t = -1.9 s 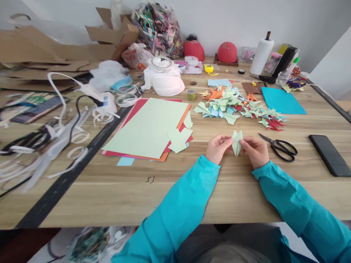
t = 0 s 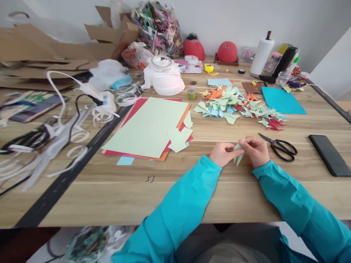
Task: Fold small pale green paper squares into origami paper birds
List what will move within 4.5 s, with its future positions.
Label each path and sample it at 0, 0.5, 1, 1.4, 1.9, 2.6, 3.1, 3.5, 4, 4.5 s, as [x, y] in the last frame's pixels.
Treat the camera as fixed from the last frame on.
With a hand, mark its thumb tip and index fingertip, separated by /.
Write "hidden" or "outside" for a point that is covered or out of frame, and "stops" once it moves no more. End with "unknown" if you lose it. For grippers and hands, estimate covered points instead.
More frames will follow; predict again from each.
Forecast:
left hand: [246, 151]/[244, 153] [245, 153]/[241, 156] [241, 146]/[240, 150] [240, 145]/[241, 149] [240, 143]/[238, 150] [243, 146]/[240, 153] [241, 147]/[240, 148] [244, 150]/[241, 151] [244, 152]/[242, 153] [247, 153]/[242, 155]
right hand: [240, 142]/[241, 144] [242, 141]/[241, 142] [241, 140]/[243, 151] [239, 143]/[240, 154] [239, 143]/[240, 154] [239, 142]/[238, 152] [239, 144]/[239, 147] [241, 143]/[241, 144] stops

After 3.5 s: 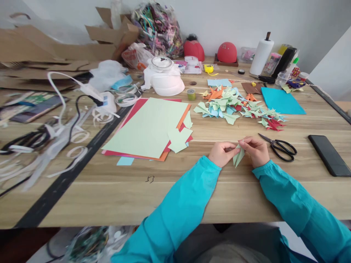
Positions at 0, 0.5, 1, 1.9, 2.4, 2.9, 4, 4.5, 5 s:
pale green origami paper bird: [239, 153] [238, 152] [239, 153] [235, 145] [230, 145] [230, 145] [235, 148] stops
left hand: [243, 150]/[241, 151] [244, 152]/[242, 153] [246, 153]/[242, 155] [236, 144]/[237, 141] [231, 140]/[225, 137] [232, 143]/[228, 141] [239, 151]/[233, 152] stops
right hand: [240, 143]/[240, 144] [240, 143]/[240, 146] [241, 141]/[241, 144] [239, 142]/[240, 142] [239, 148]/[232, 148] [234, 147]/[232, 146] [238, 145]/[240, 146] stops

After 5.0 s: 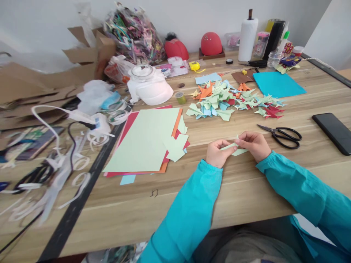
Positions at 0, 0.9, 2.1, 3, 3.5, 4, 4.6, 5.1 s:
left hand: [239, 147]/[232, 149] [237, 145]/[230, 142] [237, 147]/[231, 144] [239, 152]/[233, 147] [237, 147]/[230, 139] [239, 148]/[233, 139] stops
right hand: [235, 142]/[238, 143] [233, 142]/[238, 145] [231, 145]/[239, 149] [232, 150]/[237, 156] [233, 143]/[236, 153] [232, 146]/[239, 155] [233, 142]/[242, 156] [235, 138]/[242, 156]

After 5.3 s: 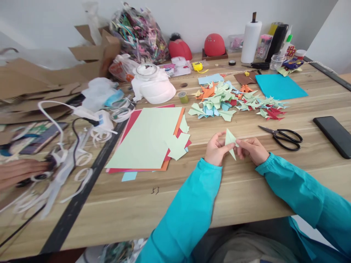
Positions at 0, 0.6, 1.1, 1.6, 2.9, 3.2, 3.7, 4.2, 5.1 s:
pale green origami paper bird: [230, 142] [236, 144] [237, 144] [242, 143] [242, 145] [242, 144] [241, 144] [238, 145] [236, 146]
left hand: [237, 144]/[228, 133] [239, 146]/[233, 138] [239, 145]/[233, 139] [237, 144]/[237, 138] [232, 137]/[238, 145] [234, 141]/[236, 136] [238, 143]/[237, 144] [237, 142]/[232, 144] [236, 141]/[230, 141]
right hand: [235, 141]/[239, 156] [237, 139]/[235, 145] [235, 143]/[237, 146] [239, 137]/[240, 141] [236, 143]/[240, 146] [239, 140]/[242, 144] [238, 141]/[239, 144] [236, 145]/[236, 146] [234, 146]/[235, 148]

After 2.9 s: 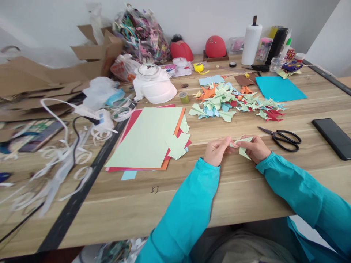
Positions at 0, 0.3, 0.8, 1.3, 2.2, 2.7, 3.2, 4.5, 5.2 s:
pale green origami paper bird: [241, 145] [241, 145] [240, 145] [237, 146] [236, 147] [235, 147] [234, 148] [235, 148] [237, 148]
left hand: [232, 138]/[237, 146] [234, 141]/[235, 136] [238, 144]/[236, 145] [237, 142]/[231, 144] [235, 142]/[230, 142] [234, 142]/[230, 142] [232, 141]/[230, 142] [236, 144]/[230, 141] [237, 145]/[232, 142]

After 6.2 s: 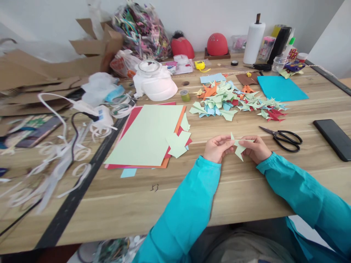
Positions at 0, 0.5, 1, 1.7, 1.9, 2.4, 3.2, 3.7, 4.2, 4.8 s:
pale green origami paper bird: [239, 146] [236, 137] [240, 139] [243, 141] [243, 139] [242, 141] [241, 139] [242, 139] [242, 139] [234, 138]
left hand: [237, 142]/[232, 137] [232, 137]/[227, 136] [241, 148]/[236, 143] [242, 150]/[238, 144] [242, 150]/[237, 143] [242, 152]/[239, 143] [243, 148]/[239, 139] [242, 147]/[238, 138] [243, 150]/[238, 137] [238, 146]/[233, 134]
right hand: [238, 142]/[239, 146] [234, 147]/[236, 151] [236, 144]/[240, 152] [235, 145]/[245, 158] [236, 142]/[245, 157] [234, 145]/[243, 157] [241, 137]/[244, 151] [238, 141]/[244, 153] [239, 140]/[244, 152] [240, 137]/[243, 147]

